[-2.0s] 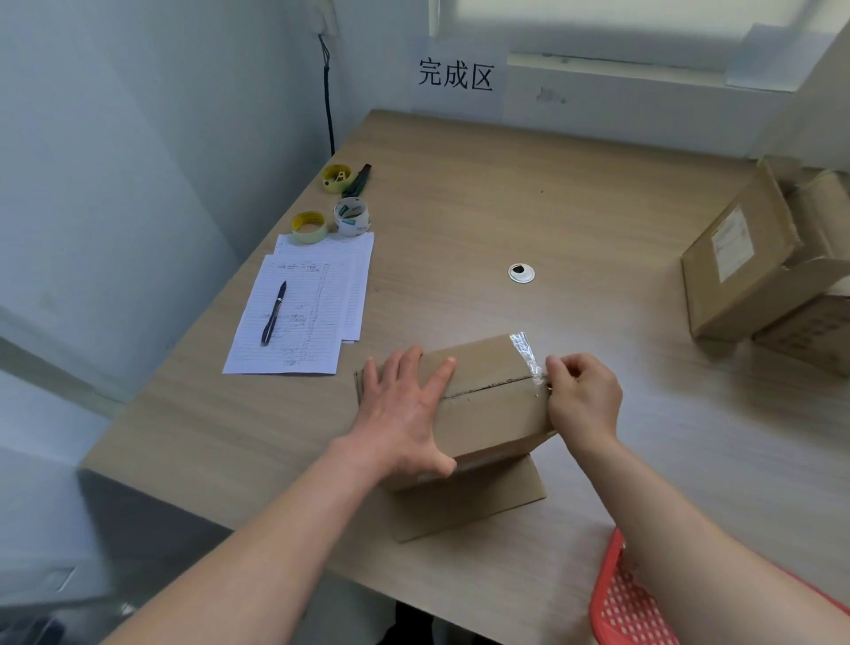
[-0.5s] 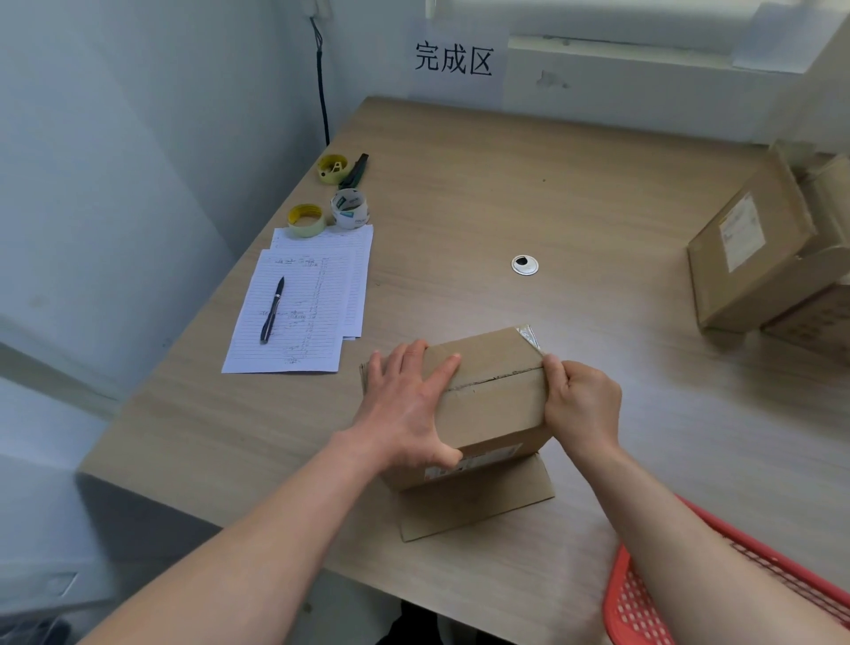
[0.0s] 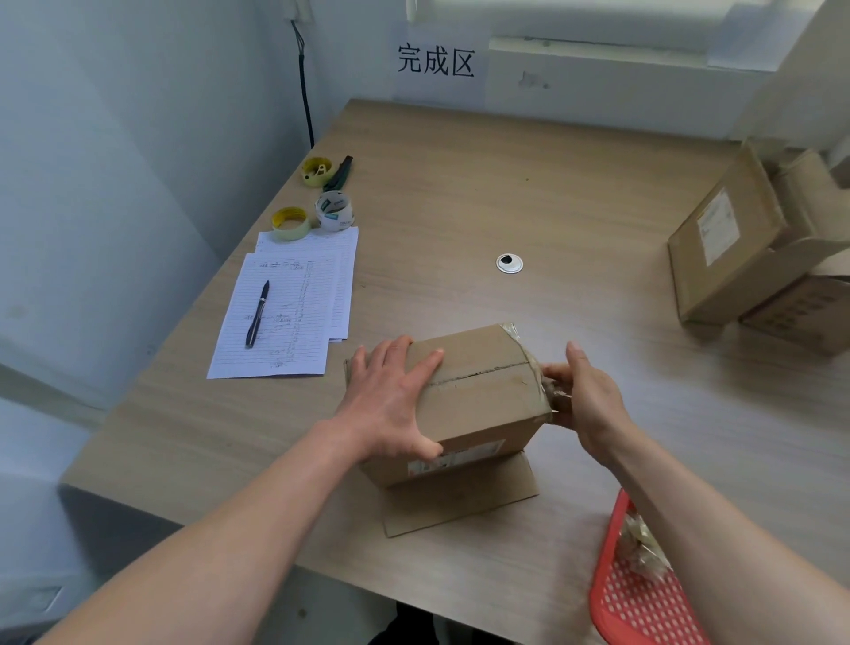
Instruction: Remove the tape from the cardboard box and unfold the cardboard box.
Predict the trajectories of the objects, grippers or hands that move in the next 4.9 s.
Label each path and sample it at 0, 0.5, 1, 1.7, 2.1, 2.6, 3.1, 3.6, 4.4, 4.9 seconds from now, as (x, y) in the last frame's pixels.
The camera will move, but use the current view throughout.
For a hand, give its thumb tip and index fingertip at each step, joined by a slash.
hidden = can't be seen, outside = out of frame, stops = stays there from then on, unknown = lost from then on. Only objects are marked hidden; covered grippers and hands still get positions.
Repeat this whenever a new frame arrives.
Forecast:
brown cardboard box with narrow label: (452, 410) (450, 411) (452, 412) (452, 413) (452, 411) (454, 412) (437, 425) stops
crumpled yellowish packing tape: (550, 386) (548, 376) (548, 376) (548, 376) (548, 376) (543, 375) (527, 374) (542, 371) (542, 366) (534, 362)
left hand: (440, 447)/(440, 344) (440, 448)/(441, 344) (440, 446)/(440, 344) (440, 447)/(440, 345) (440, 446)/(440, 344) (442, 448)/(443, 345) (469, 458)/(455, 351) (489, 469)/(477, 364) (484, 475)/(486, 371) (485, 475)/(487, 371)
right hand: (567, 342)/(530, 376) (575, 413)/(566, 406) (535, 425)/(534, 429) (562, 419)/(564, 432) (548, 405)/(552, 416) (549, 400)/(574, 354) (520, 386)/(537, 364) (549, 363)/(548, 358) (540, 347)/(536, 368) (526, 347)/(526, 349)

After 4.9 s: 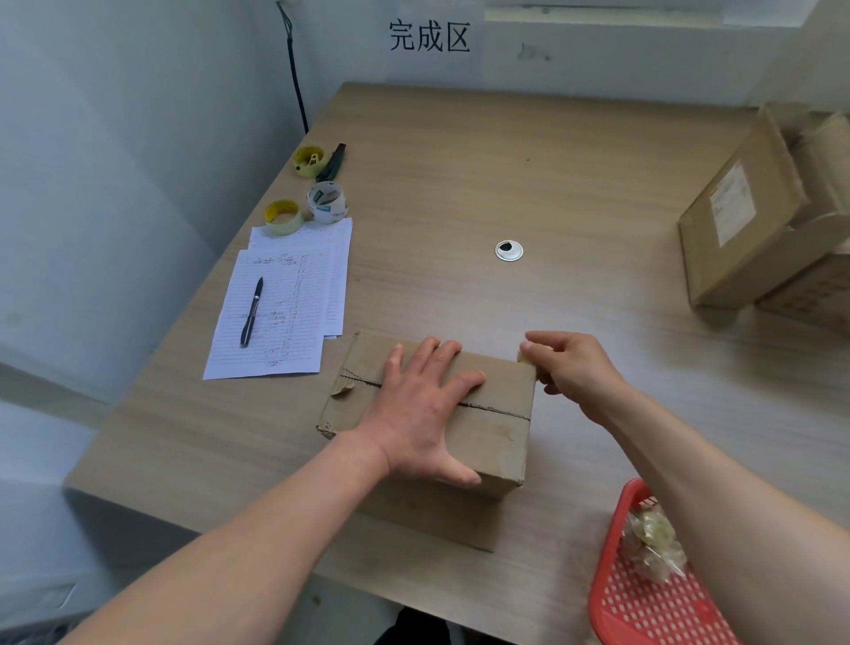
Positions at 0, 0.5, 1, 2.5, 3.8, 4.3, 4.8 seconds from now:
brown cardboard box with narrow label: (428, 426) (429, 425) (445, 425) (501, 422) (508, 430) (515, 439) (457, 425)
crumpled yellowish packing tape: (529, 358) (546, 366) (528, 382) (643, 531) (651, 540) hidden hidden
red plastic basket: (657, 585) (657, 585) (657, 585) (657, 585) (750, 641) (650, 561) (650, 561)
left hand: (477, 478)/(478, 368) (480, 475)/(481, 367) (511, 464)/(488, 358) (582, 464)/(547, 361) (582, 465)/(545, 357) (521, 395)/(474, 336) (364, 384)/(363, 415)
right hand: (521, 342)/(521, 344) (553, 333)/(548, 363) (538, 361)/(536, 365) (648, 530)/(657, 540) (667, 543)/(664, 525) (631, 409)/(611, 396) (557, 388)/(551, 392)

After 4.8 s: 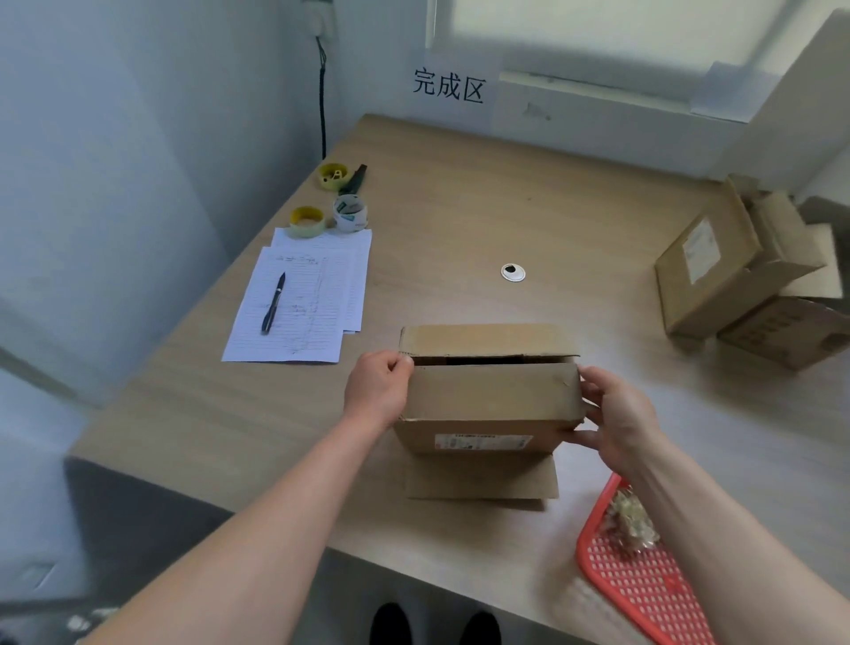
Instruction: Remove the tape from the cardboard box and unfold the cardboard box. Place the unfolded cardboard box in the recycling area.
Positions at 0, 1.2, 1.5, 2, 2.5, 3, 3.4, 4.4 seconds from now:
brown cardboard box with narrow label: (487, 402) (512, 323) (489, 368) (470, 391) (466, 406) (465, 407) (466, 406) (468, 425)
left hand: (404, 363)/(403, 388) (377, 372)/(417, 325) (375, 454)/(392, 406) (447, 453)/(434, 439) (460, 454)/(439, 424) (457, 463)/(444, 369) (459, 459)/(435, 377) (415, 447)/(343, 432)
right hand: (574, 374)/(569, 376) (638, 311)/(593, 294) (580, 371)/(566, 379) (537, 394)/(560, 410) (517, 427)/(527, 373) (466, 384)/(478, 342) (479, 376)/(490, 342) (515, 389)/(540, 382)

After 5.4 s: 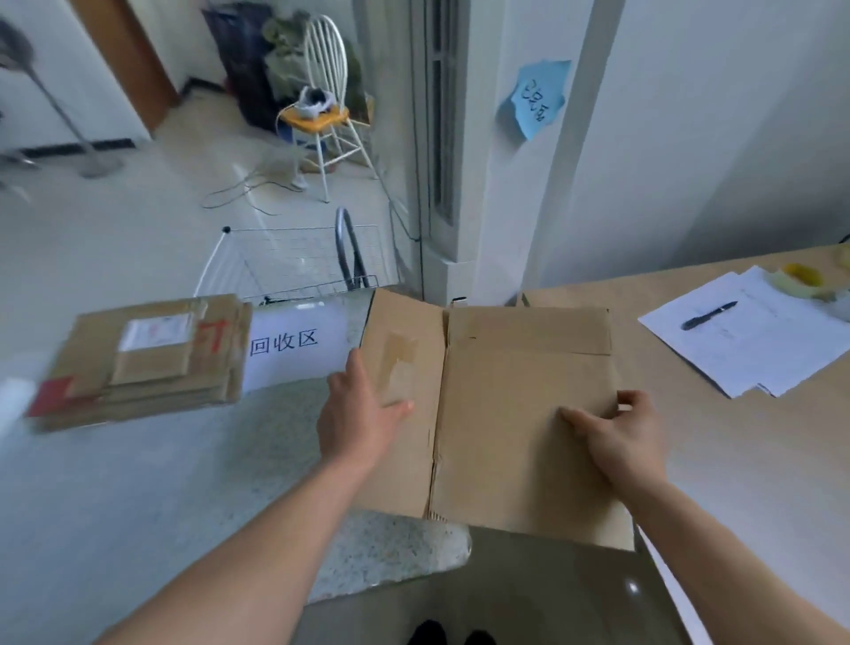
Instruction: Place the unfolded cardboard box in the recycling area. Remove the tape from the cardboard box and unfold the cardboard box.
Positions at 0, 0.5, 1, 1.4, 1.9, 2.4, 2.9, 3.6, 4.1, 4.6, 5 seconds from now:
brown cardboard box with narrow label: (485, 415) (356, 427) (210, 389) (103, 337) (127, 348) (121, 346) (123, 348) (113, 337) (113, 337) hidden hidden
left hand: (409, 398)/(355, 349) (276, 436)/(191, 416) (135, 397)/(69, 383) (32, 339)/outside (70, 355)/(52, 346) (123, 349)/(114, 326) (125, 351)/(117, 329) (121, 324)/(116, 303) (286, 351)/(290, 326) (605, 441)/(586, 421) outside
right hand: (561, 408)/(606, 398) (434, 372)/(465, 355) (279, 351)/(320, 328) (165, 319)/(195, 307) (179, 332)/(203, 318) (169, 339)/(178, 309) (154, 347)/(184, 319) (140, 320)/(167, 294) (324, 360)/(348, 345) (674, 486)/(706, 480) outside

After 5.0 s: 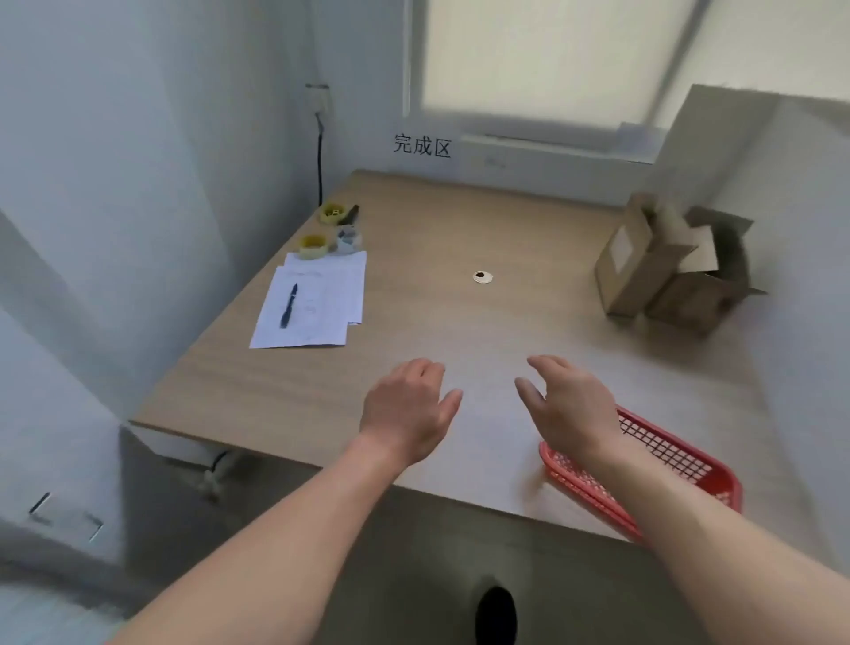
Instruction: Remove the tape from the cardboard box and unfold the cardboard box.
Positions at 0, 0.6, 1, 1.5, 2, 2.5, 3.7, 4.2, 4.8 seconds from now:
slim cardboard box with large white label: (637, 259) (637, 259) (643, 264) (568, 291) (504, 334) (503, 333) (510, 315) stops
left hand: (455, 386)/(439, 372) (593, 271)/(563, 279) (583, 267)/(558, 279) (564, 256)/(544, 255) (476, 323)/(465, 300) (456, 325)/(458, 311) (522, 277)/(530, 271) stops
right hand: (522, 375)/(531, 356) (636, 271)/(641, 258) (627, 258)/(639, 245) (619, 243)/(626, 236) (544, 314)/(558, 303) (527, 347)/(540, 328) (547, 285)/(542, 292) (546, 287)/(548, 295) (553, 293)/(549, 300)

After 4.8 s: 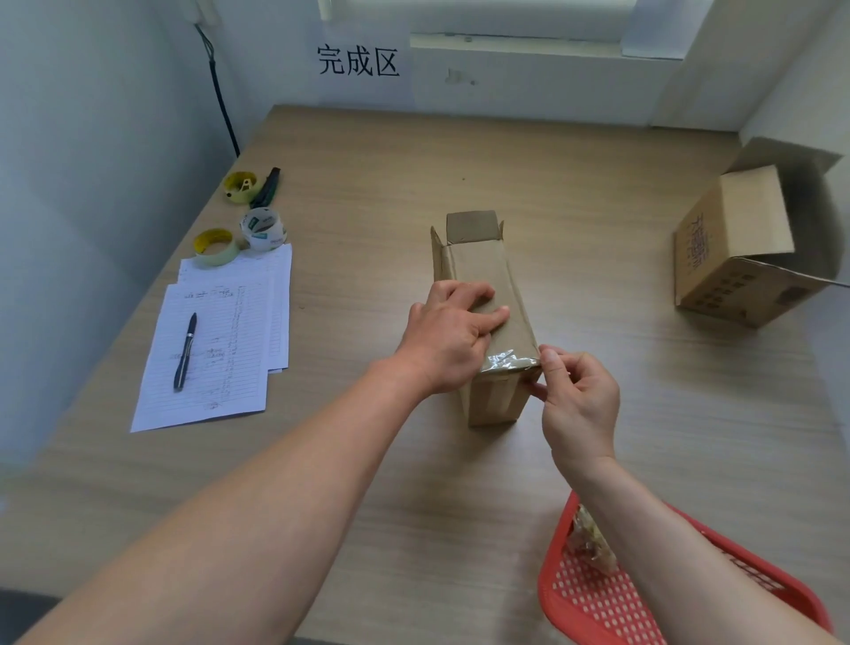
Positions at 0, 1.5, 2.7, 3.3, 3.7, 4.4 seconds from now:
slim cardboard box with large white label: (489, 326) (479, 326) stops
clear shiny tape strip: (507, 360) (507, 360) (538, 352) stops
left hand: (488, 326)/(512, 306) (515, 381)/(514, 312) stops
right hand: (547, 351)/(541, 370) (561, 355)/(556, 366) (530, 375)/(532, 371) (522, 384)/(541, 351) (531, 372)/(542, 382) (547, 389)/(547, 388)

